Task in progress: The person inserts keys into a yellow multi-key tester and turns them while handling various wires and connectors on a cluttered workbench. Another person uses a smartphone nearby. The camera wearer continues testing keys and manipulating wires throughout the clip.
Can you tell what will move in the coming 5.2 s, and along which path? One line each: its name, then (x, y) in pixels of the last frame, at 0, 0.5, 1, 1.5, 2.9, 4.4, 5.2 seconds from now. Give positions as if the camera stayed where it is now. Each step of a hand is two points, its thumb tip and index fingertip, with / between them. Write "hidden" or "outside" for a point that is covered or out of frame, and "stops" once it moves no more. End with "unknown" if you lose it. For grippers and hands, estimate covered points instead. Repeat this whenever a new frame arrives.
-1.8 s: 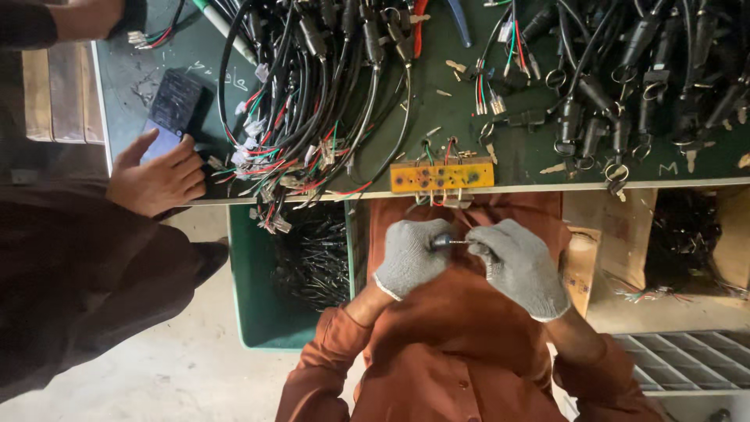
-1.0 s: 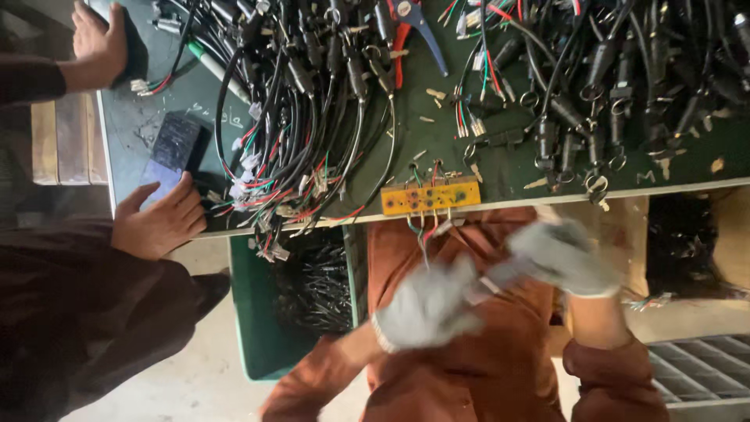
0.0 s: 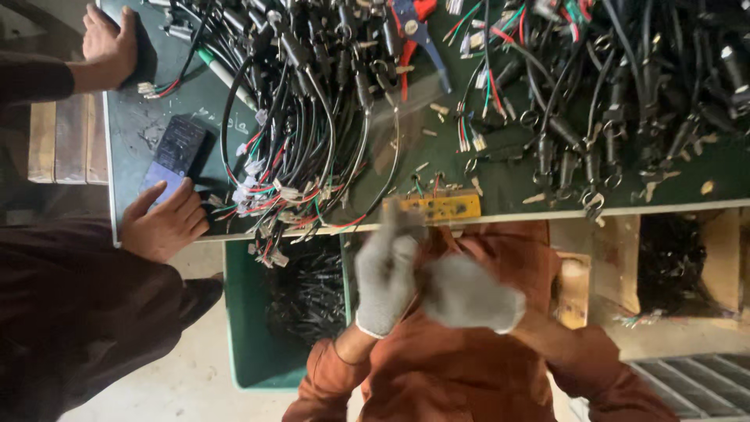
black key ignition switch with cable: (420, 252) (448, 261) (451, 264) (448, 258) (444, 248) stops
left hand: (416, 247)/(399, 208) (454, 257)/(451, 245) (445, 264)/(450, 256) (443, 260)/(449, 245) (439, 232)/(430, 246) (437, 233)/(430, 243) (440, 248)/(437, 229)
right hand: (449, 292)/(454, 288) (464, 261)/(462, 242) (454, 267)/(456, 258) (458, 248)/(461, 244) (451, 231)/(451, 232) (454, 231)/(444, 229) (458, 228)/(447, 234)

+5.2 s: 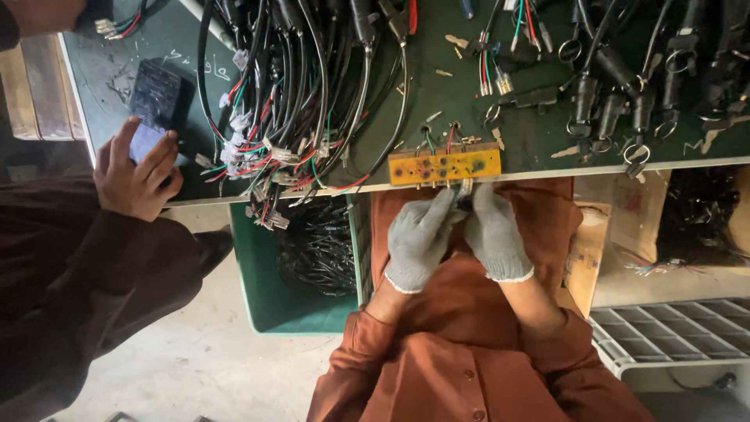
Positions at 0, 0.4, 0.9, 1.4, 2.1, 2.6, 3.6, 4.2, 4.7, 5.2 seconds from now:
black key ignition switch with cable: (461, 213) (446, 210) (449, 211) (441, 216) (433, 218) (433, 220) (519, 210) (456, 253) (453, 247) (451, 240)
left hand: (453, 214)/(450, 193) (432, 198)/(429, 197) (440, 194)/(435, 197) (424, 198)/(420, 200) (420, 201)/(418, 204) (422, 197)/(418, 201) (431, 195)/(428, 202) (451, 254)/(446, 234) (459, 246)/(468, 239) (453, 243)/(462, 236)
right hand: (473, 189)/(460, 194) (451, 199)/(450, 196) (452, 191)/(456, 195) (443, 196)/(448, 197) (439, 197)/(444, 199) (441, 196)/(446, 198) (551, 218)/(555, 205) (470, 272)/(475, 271) (483, 243)/(480, 230) (485, 244)/(487, 237)

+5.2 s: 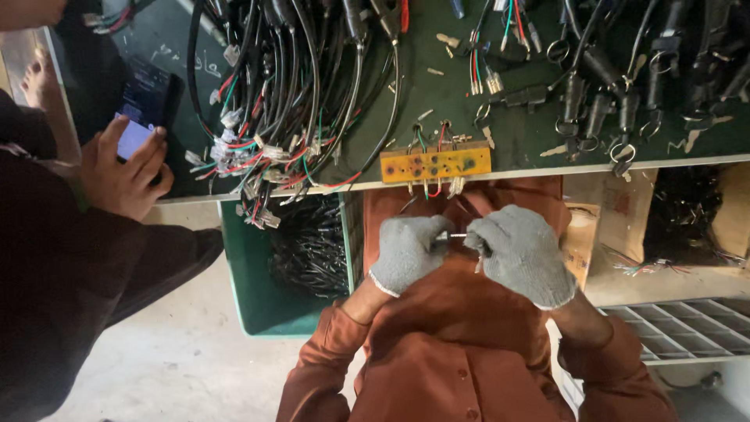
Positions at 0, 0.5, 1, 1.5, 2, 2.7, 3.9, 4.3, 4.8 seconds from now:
black key ignition switch with cable: (441, 237) (441, 246) (447, 245) (441, 251) (446, 249) (451, 235) (468, 247) (443, 236) (459, 219)
left hand: (442, 240)/(451, 233) (447, 242)/(438, 215) (445, 198)/(435, 196) (458, 263)/(460, 226) (449, 245)/(447, 232) (447, 257)/(439, 221) (464, 263)/(458, 221) (454, 271)/(437, 220) (430, 239)/(444, 210)
right hand: (474, 241)/(476, 233) (461, 244)/(470, 244) (446, 253)/(447, 250) (454, 249)/(459, 252) (460, 241)/(461, 242) (476, 217)/(482, 242) (498, 213)/(480, 222) (440, 208)/(442, 209) (447, 228)/(448, 237)

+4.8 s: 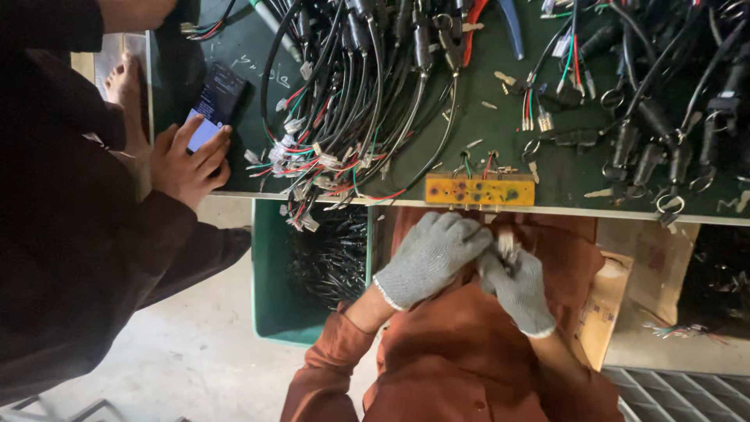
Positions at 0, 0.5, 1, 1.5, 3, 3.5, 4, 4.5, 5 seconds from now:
black key ignition switch with cable: (497, 249) (509, 323) (516, 340) (525, 359) (640, 333) hidden hidden hidden hidden
black key ignition switch with cable: (623, 143) (623, 143) (623, 143) (623, 143) (623, 143) (623, 143) (623, 143) (626, 132) (496, 231)
left hand: (468, 264)/(486, 237) (483, 342)/(478, 337) (502, 349)/(488, 354) (517, 376)/(483, 382) (468, 187)/(456, 153) (461, 176)/(452, 152) (456, 171)/(454, 155) (455, 173)/(453, 158) (463, 198)/(458, 164)
right hand: (482, 256)/(482, 265) (497, 345)/(503, 347) (521, 349)/(524, 339) (533, 359)/(522, 369) (652, 312)/(645, 316) (707, 193)/(722, 187) (617, 237)/(625, 234) (584, 157)/(635, 125) (487, 262)/(490, 254)

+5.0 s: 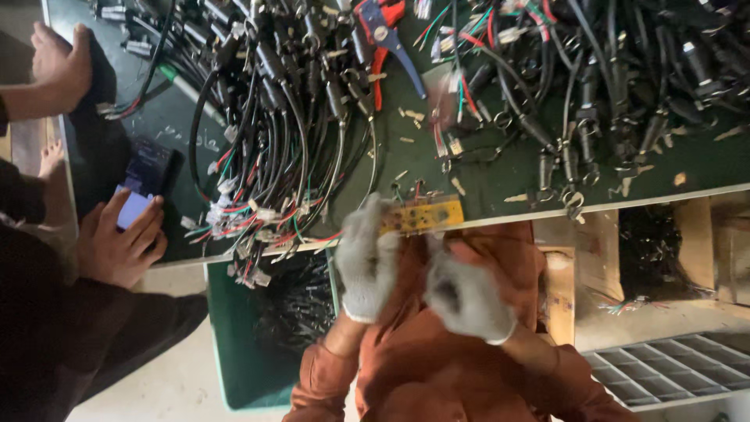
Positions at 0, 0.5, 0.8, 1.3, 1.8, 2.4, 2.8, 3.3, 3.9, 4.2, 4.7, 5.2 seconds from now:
black key ignition switch with cable: (436, 252) (438, 262) (440, 262) (434, 263) (432, 259) (428, 263) (426, 265) (421, 265) (423, 264) (412, 265) stops
left hand: (392, 230)/(382, 200) (431, 257)/(433, 244) (428, 256)/(429, 248) (425, 245)/(421, 252) (422, 244)/(421, 253) (418, 244)/(413, 244) (413, 254)/(409, 251) (413, 244)/(409, 250) (412, 243)/(409, 249) (401, 244)/(398, 249) stops
right hand: (433, 283)/(435, 275) (450, 263)/(445, 249) (447, 259)/(444, 246) (439, 246)/(443, 246) (440, 240)/(443, 246) (430, 267)/(436, 255) (435, 256)/(437, 251) (424, 245)/(429, 247) (424, 245)/(427, 243) (415, 253)/(418, 249) stops

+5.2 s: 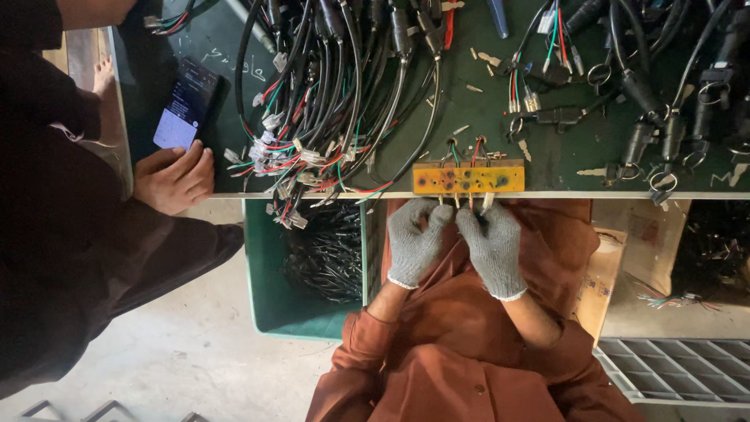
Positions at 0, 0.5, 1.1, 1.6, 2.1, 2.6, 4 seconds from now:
right hand: (462, 213)/(467, 211) (461, 211)/(466, 213) (459, 212)/(466, 213) (460, 214)/(465, 215) (455, 217)/(461, 213) (459, 214)/(465, 216) (477, 207)/(475, 192)

